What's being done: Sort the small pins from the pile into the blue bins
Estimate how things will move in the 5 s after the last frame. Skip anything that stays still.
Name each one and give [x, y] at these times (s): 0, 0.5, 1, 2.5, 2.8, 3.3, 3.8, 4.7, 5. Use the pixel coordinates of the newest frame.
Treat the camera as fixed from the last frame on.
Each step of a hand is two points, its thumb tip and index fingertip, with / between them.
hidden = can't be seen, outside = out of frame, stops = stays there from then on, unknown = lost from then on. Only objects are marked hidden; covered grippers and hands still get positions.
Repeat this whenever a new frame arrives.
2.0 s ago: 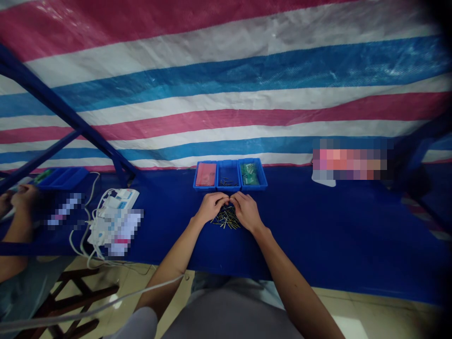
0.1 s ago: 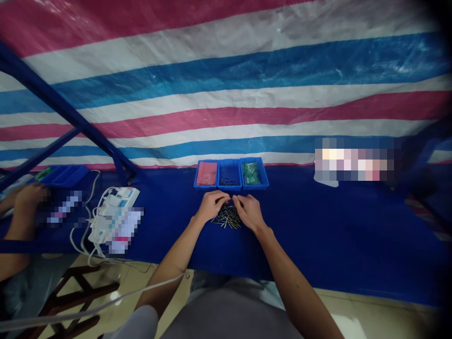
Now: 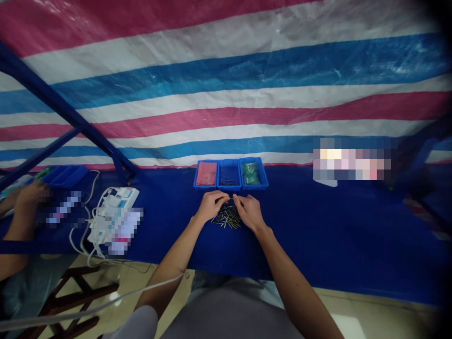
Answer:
right hand: [233, 196]/[239, 210] [235, 198]/[234, 200] [236, 196]/[236, 200] [237, 195]/[235, 197] [237, 194]/[238, 202] [236, 195]/[236, 200] [234, 198]/[232, 199] stops

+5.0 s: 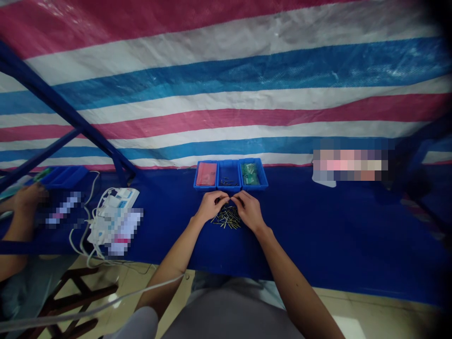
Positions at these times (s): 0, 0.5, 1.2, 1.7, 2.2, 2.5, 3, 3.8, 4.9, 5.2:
small metal pin: [230, 198] [231, 198] [230, 196] [222, 184] hidden hidden hidden hidden hidden hidden
left hand: [230, 198]/[229, 201] [230, 198]/[230, 200] [227, 196]/[227, 199] [218, 188]/[217, 187] [224, 192]/[224, 192] [228, 198]/[228, 197] stops

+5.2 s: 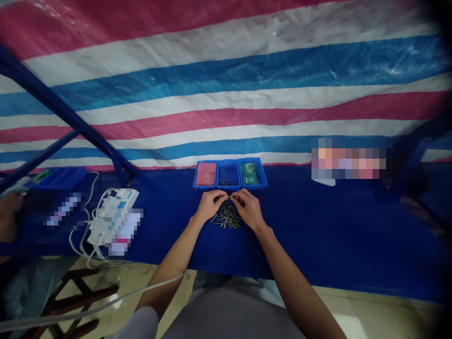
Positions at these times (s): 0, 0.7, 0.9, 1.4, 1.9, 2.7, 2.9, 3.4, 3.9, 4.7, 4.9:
left hand: [228, 197]/[228, 198] [228, 198]/[229, 199] [228, 198]/[229, 199] [229, 198]/[229, 199] [229, 198]/[228, 199] [228, 197]/[228, 199] [227, 196]/[228, 199] [227, 196]/[226, 202] [224, 194]/[223, 205] [228, 198]/[226, 205] [227, 198]/[227, 204]
right hand: [233, 198]/[230, 197] [232, 198]/[228, 198] [232, 198]/[228, 199] [233, 197]/[233, 204] [232, 196]/[237, 208] [234, 197]/[229, 198] [234, 197]/[229, 197] [234, 197]/[230, 199] [233, 198]/[228, 199] stops

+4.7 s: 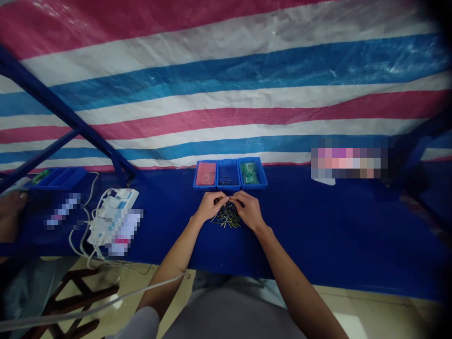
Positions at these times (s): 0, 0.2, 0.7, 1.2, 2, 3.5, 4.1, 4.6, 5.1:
right hand: [231, 199]/[227, 199] [231, 200]/[226, 200] [231, 199]/[229, 201] [232, 197]/[230, 200] [231, 199]/[230, 196] [234, 195]/[236, 205] [233, 198]/[232, 199] [233, 197]/[234, 204] [232, 198]/[230, 200]

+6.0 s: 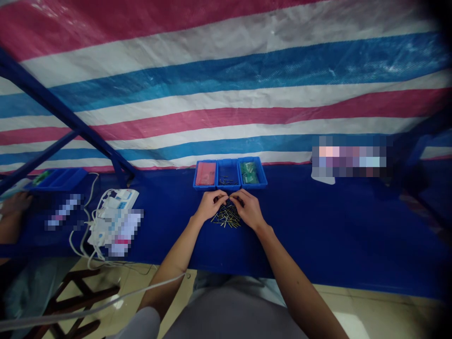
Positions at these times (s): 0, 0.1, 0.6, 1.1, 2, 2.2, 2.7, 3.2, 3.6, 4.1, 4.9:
small metal pin: [229, 196] [229, 196] [230, 196] [230, 196] [221, 183] hidden hidden hidden hidden hidden hidden
left hand: [229, 197]/[229, 199] [229, 197]/[229, 199] [229, 197]/[229, 199] [229, 197]/[228, 199] [217, 187]/[217, 186] [218, 187]/[218, 185] [218, 187]/[218, 186] [221, 190]/[222, 188] [222, 190]/[223, 189] stops
right hand: [232, 198]/[230, 199] [232, 198]/[230, 199] [233, 197]/[232, 200] [235, 195]/[237, 204] [236, 194]/[239, 204] [236, 194]/[239, 204] [232, 200]/[230, 197] [233, 199]/[228, 195] [233, 200]/[230, 200] [241, 196]/[242, 198] [239, 201]/[241, 200]

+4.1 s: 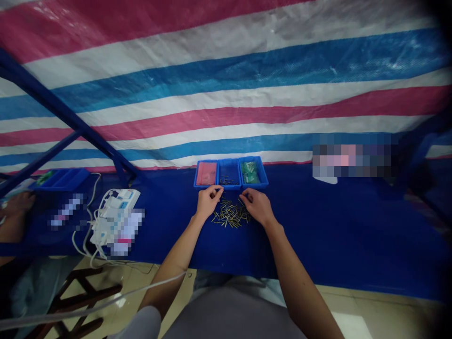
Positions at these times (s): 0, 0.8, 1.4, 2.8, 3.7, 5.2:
left hand: [223, 190]/[223, 189] [224, 192]/[225, 192] [228, 197]/[229, 193] [230, 202]/[230, 204] [229, 199]/[230, 200] [228, 197]/[229, 199]
right hand: [241, 195]/[243, 197] [239, 200]/[241, 200] [236, 197]/[236, 197] [233, 198]/[233, 200] [233, 198]/[229, 198] [234, 196]/[233, 199]

